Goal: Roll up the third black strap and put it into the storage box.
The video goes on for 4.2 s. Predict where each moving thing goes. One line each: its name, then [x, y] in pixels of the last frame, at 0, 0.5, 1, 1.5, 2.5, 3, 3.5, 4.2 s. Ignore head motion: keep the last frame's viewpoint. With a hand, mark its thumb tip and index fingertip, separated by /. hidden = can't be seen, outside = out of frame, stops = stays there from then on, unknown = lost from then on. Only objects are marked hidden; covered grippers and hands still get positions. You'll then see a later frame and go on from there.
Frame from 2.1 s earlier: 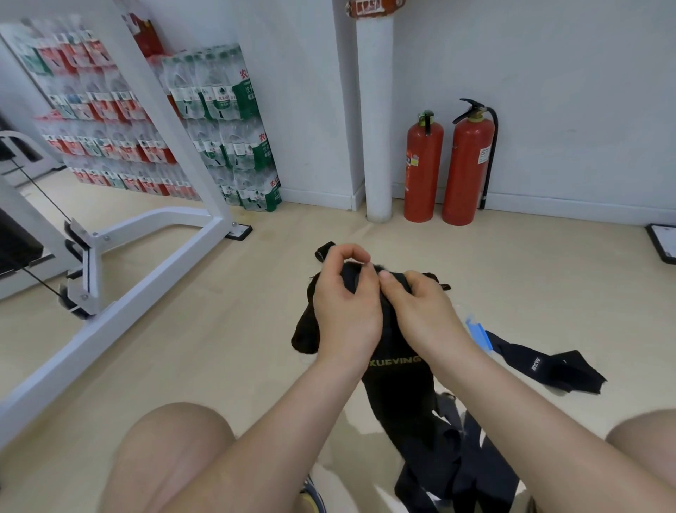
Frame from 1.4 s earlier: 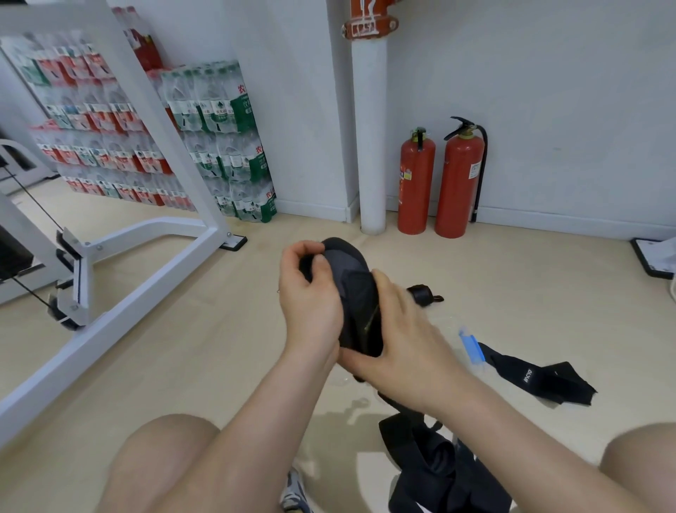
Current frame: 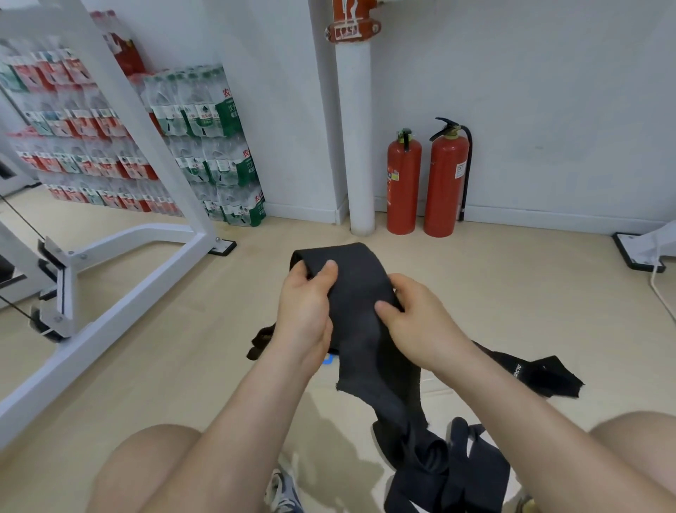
black wrist strap with yellow lettering: [361, 323] [359, 321] [367, 341] [351, 334] [373, 293] [369, 239] [362, 273] [365, 283]
left hand: [333, 260]/[339, 255] [355, 274]/[347, 272] [346, 279]/[353, 276] [346, 284]/[349, 271] [356, 311]/[366, 298] [340, 236]/[344, 226] [344, 265]/[346, 249] [336, 264]/[347, 252]
right hand: [375, 297]/[363, 285] [369, 313]/[355, 263] [368, 310]/[351, 290] [357, 306]/[349, 290] [396, 235]/[375, 220] [365, 255]/[382, 196] [350, 266]/[355, 212] [344, 277]/[354, 219]

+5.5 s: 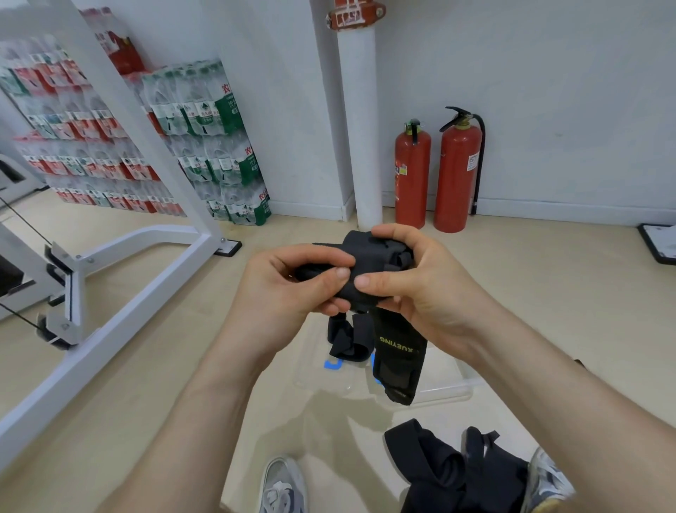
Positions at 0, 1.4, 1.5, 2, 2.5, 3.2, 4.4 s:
black wrist strap with yellow lettering: [376, 301] [363, 297] [361, 296] [361, 300] [355, 300] [361, 309] [364, 309]
left hand: [347, 277]/[354, 267] [347, 330]/[346, 296] [352, 328]/[345, 298] [354, 287]/[335, 278] [345, 306]/[339, 285] [351, 276]/[329, 293] [353, 270]/[335, 291]
right hand: [354, 291]/[366, 234] [362, 312]/[352, 245] [363, 311]/[351, 245] [347, 272]/[352, 240] [358, 296]/[350, 248] [364, 290]/[340, 254] [364, 274]/[347, 248]

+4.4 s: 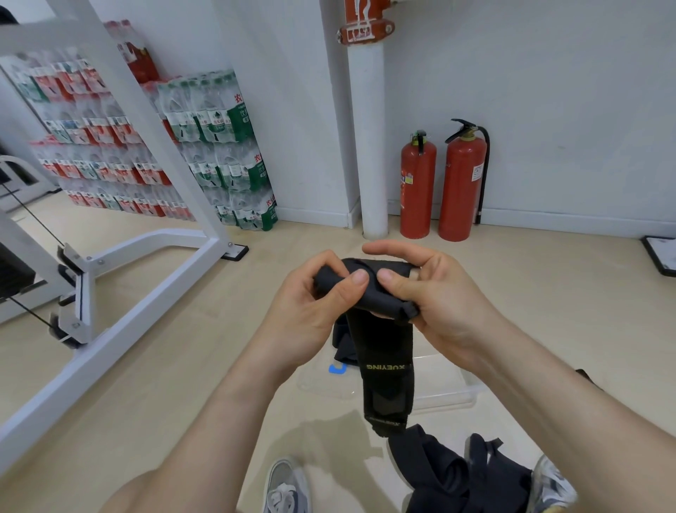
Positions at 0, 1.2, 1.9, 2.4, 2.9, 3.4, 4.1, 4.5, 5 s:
black wrist strap with yellow lettering: [376, 309] [351, 317] [364, 310] [350, 288] [382, 305] [352, 293] [372, 291] [391, 275] [391, 295]
left hand: [367, 271]/[350, 291] [350, 286]/[353, 248] [363, 302]/[353, 274] [339, 244]/[336, 276] [359, 267]/[365, 271] [342, 260]/[349, 232] [378, 272]/[382, 252] [412, 315]/[398, 243] [378, 268]/[366, 242]
right hand: [376, 276]/[360, 251] [357, 337]/[334, 309] [379, 267]/[346, 272] [347, 312]/[333, 285] [372, 260]/[364, 289] [366, 271]/[365, 294] [381, 272]/[382, 264] [390, 271]/[374, 275] [391, 263]/[380, 239]

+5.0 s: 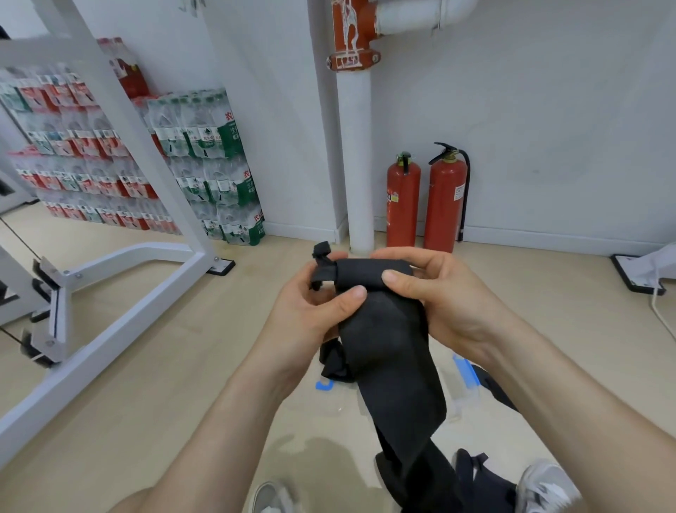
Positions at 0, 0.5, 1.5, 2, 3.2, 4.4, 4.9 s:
black wrist strap with yellow lettering: [380, 312] [359, 303] [367, 312] [372, 330] [415, 290] [387, 341] [372, 333]
left hand: [368, 286]/[356, 261] [348, 271]/[345, 251] [352, 280]/[354, 269] [357, 306]/[358, 271] [399, 374]/[409, 364] [360, 286]/[367, 290] [371, 306]/[353, 286]
right hand: [380, 281]/[369, 258] [364, 293]/[354, 286] [378, 267]/[365, 273] [373, 266]/[364, 276] [420, 262]/[413, 250] [362, 283]/[374, 293] [366, 275]/[359, 296]

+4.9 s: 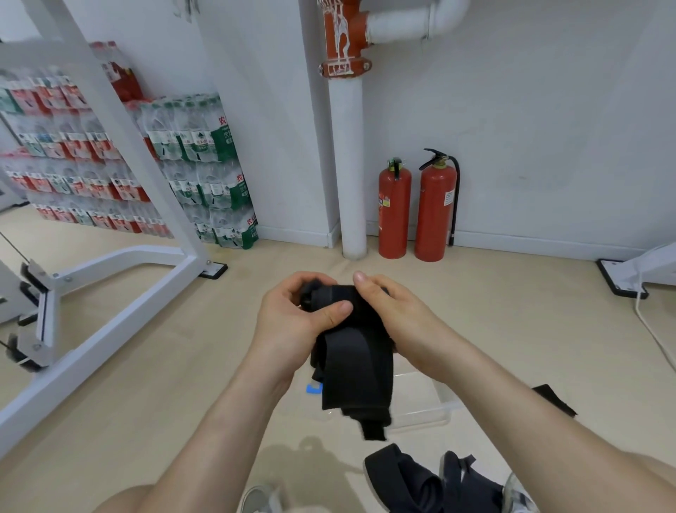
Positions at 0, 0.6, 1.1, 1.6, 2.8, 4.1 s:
black wrist strap with yellow lettering: [355, 333] [357, 336] [360, 333] [370, 308] [370, 303] [363, 296]
left hand: [354, 306]/[337, 287] [348, 291]/[349, 285] [354, 293]/[328, 278] [347, 337]/[351, 332] [321, 375]/[337, 364] [341, 308]/[341, 313]
right hand: [349, 277]/[343, 297] [355, 290]/[359, 285] [361, 270]/[352, 275] [373, 301]/[362, 271] [387, 266]/[391, 238] [367, 269]/[372, 243]

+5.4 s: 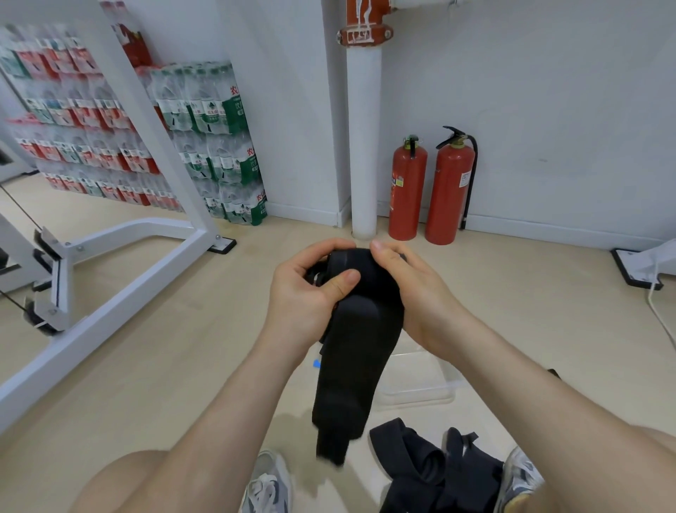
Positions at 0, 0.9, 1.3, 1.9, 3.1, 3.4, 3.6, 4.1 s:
left hand: [356, 275]/[356, 246] [359, 281]/[356, 250] [359, 262]/[355, 257] [370, 272]/[345, 246] [361, 257]/[353, 262] [360, 262]/[360, 262] [360, 263]/[371, 277] [351, 262]/[359, 270]
right hand: [367, 240]/[358, 257] [368, 252]/[358, 255] [366, 261]/[365, 250] [375, 250]/[370, 246] [355, 291]/[349, 256] [358, 294]/[351, 244] [353, 293]/[350, 243] [352, 290]/[353, 237]

